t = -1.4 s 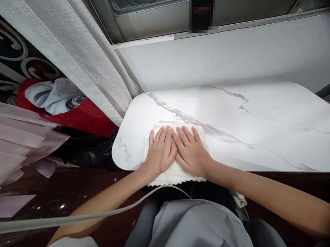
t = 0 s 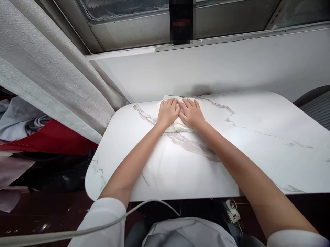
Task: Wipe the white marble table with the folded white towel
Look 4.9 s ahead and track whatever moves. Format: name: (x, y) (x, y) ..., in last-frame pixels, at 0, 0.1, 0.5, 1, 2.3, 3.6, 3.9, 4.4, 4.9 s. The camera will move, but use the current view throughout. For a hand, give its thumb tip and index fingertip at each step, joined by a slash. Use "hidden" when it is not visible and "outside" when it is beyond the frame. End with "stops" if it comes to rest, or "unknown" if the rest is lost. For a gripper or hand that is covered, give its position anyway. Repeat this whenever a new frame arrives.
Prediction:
folded white towel: (179, 115) (180, 120) (182, 155) (206, 177) (198, 105) (247, 173) (255, 167) (224, 125) (220, 106)
left hand: (177, 105)/(178, 101) (178, 109)/(179, 105) (182, 145)/(180, 132) (207, 164)/(200, 145) (194, 93)/(194, 95) (252, 171)/(243, 147) (258, 164)/(253, 143) (228, 117)/(225, 108) (218, 97)/(217, 93)
right hand: (179, 110)/(178, 102) (181, 115)/(179, 106) (184, 151)/(181, 136) (206, 175)/(198, 151) (200, 97)/(194, 92) (253, 173)/(242, 147) (259, 165)/(248, 144) (232, 116)/(223, 110) (223, 98)/(217, 93)

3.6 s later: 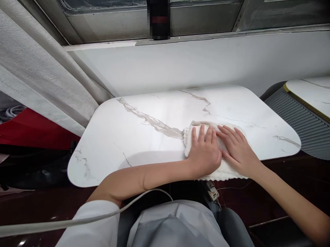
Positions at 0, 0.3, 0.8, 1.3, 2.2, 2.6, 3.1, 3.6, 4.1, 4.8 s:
folded white towel: (216, 150) (222, 145) (202, 114) (199, 98) (210, 105) (220, 129) (241, 149) (237, 126) (219, 99) (228, 95)
left hand: (219, 148)/(214, 130) (224, 143)/(222, 127) (203, 107)/(202, 99) (197, 90)/(196, 88) (210, 100)/(207, 94) (222, 123)/(215, 112) (245, 148)/(238, 130) (241, 122)/(236, 111) (222, 94)/(222, 88) (236, 88)/(231, 84)
right hand: (219, 149)/(211, 129) (224, 143)/(218, 127) (207, 106)/(201, 102) (201, 91)/(197, 88) (214, 100)/(209, 94) (223, 123)/(218, 113) (244, 146)/(237, 131) (242, 119)/(233, 110) (225, 91)/(220, 87) (231, 86)/(229, 82)

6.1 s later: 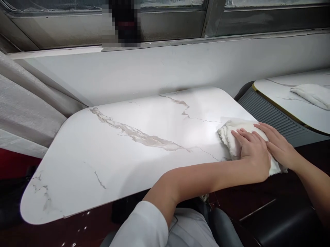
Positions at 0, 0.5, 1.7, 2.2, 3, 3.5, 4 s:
folded white towel: (250, 146) (249, 137) (206, 99) (212, 115) (203, 151) (184, 120) (180, 104)
left hand: (265, 148)/(253, 131) (257, 134)/(247, 120) (208, 93)/(205, 89) (214, 112)/(208, 103) (208, 153)/(202, 135) (183, 111)/(184, 105) (179, 95)/(181, 94)
right hand: (263, 139)/(253, 124) (255, 125)/(244, 116) (206, 88)/(206, 85) (212, 106)/(210, 100) (205, 141)/(204, 128) (186, 109)/(186, 102) (182, 93)/(183, 89)

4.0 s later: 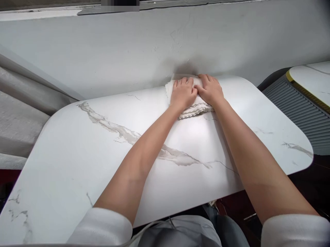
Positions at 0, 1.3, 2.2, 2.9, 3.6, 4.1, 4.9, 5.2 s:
folded white towel: (191, 97) (190, 126) (168, 172) (156, 109) (147, 101) (132, 114) (122, 208) (98, 198)
left hand: (192, 87)/(194, 84) (192, 120)/(191, 110) (164, 165)/(167, 147) (154, 100)/(157, 95) (142, 90)/(147, 86) (127, 107)/(130, 99) (111, 209)/(119, 182) (90, 191)/(97, 168)
right hand: (196, 83)/(196, 78) (196, 115)/(195, 103) (167, 159)/(170, 137) (158, 99)/(160, 90) (147, 87)/(153, 84) (133, 104)/(138, 93) (117, 205)/(121, 174) (95, 189)/(99, 161)

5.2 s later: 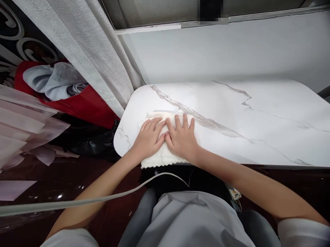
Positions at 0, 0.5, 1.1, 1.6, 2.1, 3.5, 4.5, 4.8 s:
folded white towel: (165, 141) (165, 106) (163, 94) (154, 92) (153, 102) (139, 116) (151, 91) (152, 91)
left hand: (164, 133)/(166, 123) (166, 100)/(168, 95) (161, 87)/(163, 83) (148, 84)/(151, 81) (146, 97)/(148, 92) (133, 107)/(137, 104) (147, 82)/(150, 80) (146, 83)/(149, 81)
right hand: (167, 133)/(167, 119) (169, 99)/(169, 94) (165, 85)/(164, 82) (155, 84)/(156, 81) (152, 98)/(154, 91) (138, 114)/(138, 107) (152, 84)/(151, 81) (151, 86)/(152, 83)

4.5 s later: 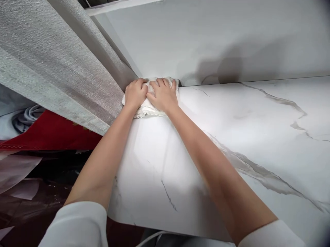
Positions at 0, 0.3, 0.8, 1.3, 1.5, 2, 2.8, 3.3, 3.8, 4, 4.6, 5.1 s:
folded white towel: (151, 98) (151, 100) (146, 119) (138, 172) (133, 189) (145, 192) (166, 106) (175, 100) (181, 123) (184, 149) (224, 203) (211, 127)
left hand: (145, 86)/(149, 83) (144, 89)/(148, 85) (137, 109)/(142, 102) (126, 160)/(131, 144) (121, 180)/(126, 159) (141, 177)/(140, 155) (161, 93)/(163, 87) (170, 87)/(172, 82) (180, 112)/(180, 101) (179, 139)/(178, 123) (230, 198)/(231, 167) (212, 117)/(215, 107)
right hand: (151, 91)/(150, 85) (150, 95)/(151, 89) (142, 119)/(145, 107) (132, 175)/(134, 150) (127, 198)/(128, 167) (147, 200)/(142, 170) (165, 104)/(163, 92) (176, 96)/(173, 86) (183, 124)/(181, 109) (184, 154)/(181, 133) (233, 221)/(217, 179) (216, 123)/(209, 108)

